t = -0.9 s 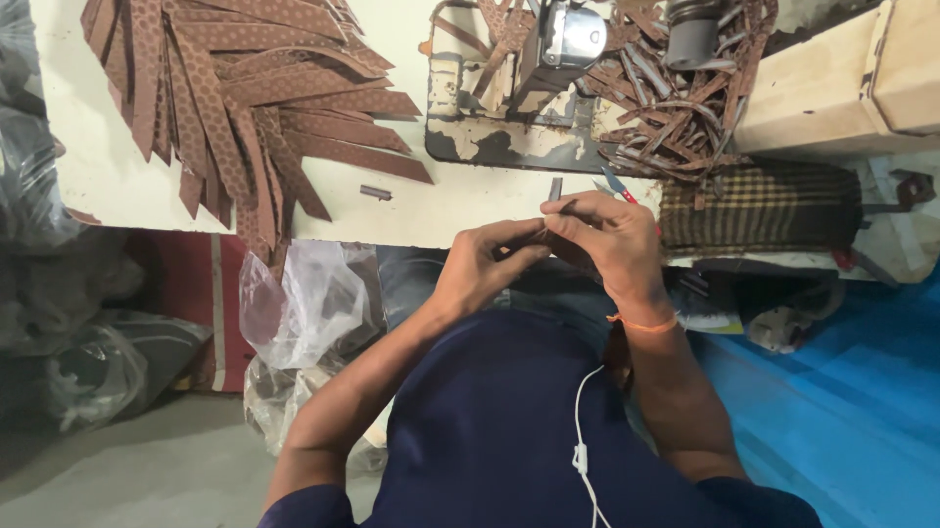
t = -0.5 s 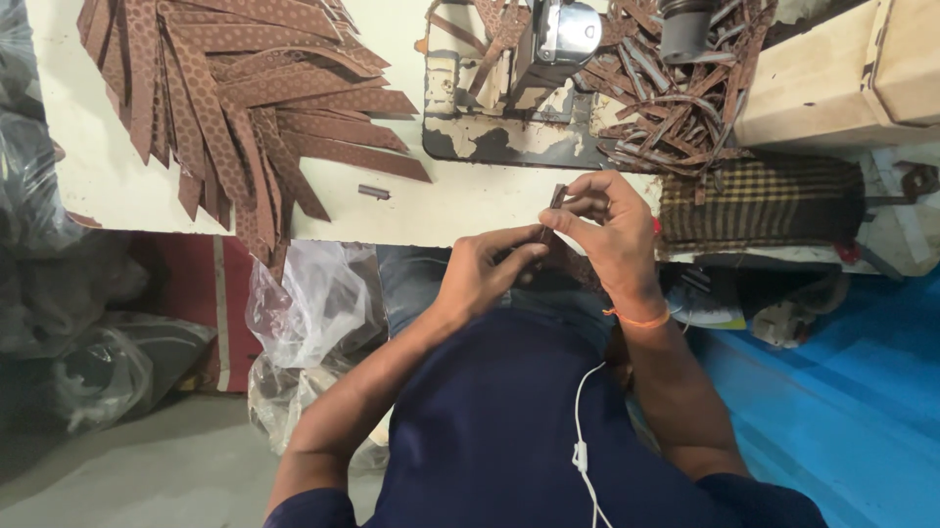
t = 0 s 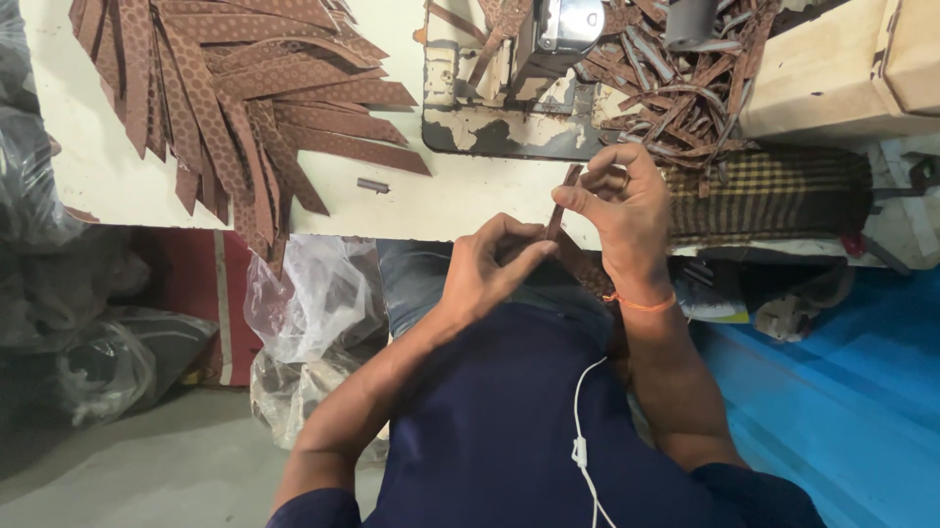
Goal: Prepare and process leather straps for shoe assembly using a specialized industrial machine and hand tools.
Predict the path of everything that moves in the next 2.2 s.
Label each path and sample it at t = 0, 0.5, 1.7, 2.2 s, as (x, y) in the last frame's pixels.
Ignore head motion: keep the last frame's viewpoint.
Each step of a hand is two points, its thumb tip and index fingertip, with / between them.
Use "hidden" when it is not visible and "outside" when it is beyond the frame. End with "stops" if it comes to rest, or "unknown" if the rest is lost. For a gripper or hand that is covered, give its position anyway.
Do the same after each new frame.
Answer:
brown patterned leather strap: (570, 249) (542, 211) (514, 41) (567, 104)
left hand: (546, 249)/(540, 235) (525, 210)/(512, 194) (508, 50)/outside (506, 131)/(476, 67)
right hand: (558, 191)/(590, 168) (538, 233)/(554, 190) (528, 49)/(537, 9) (608, 177)/(621, 158)

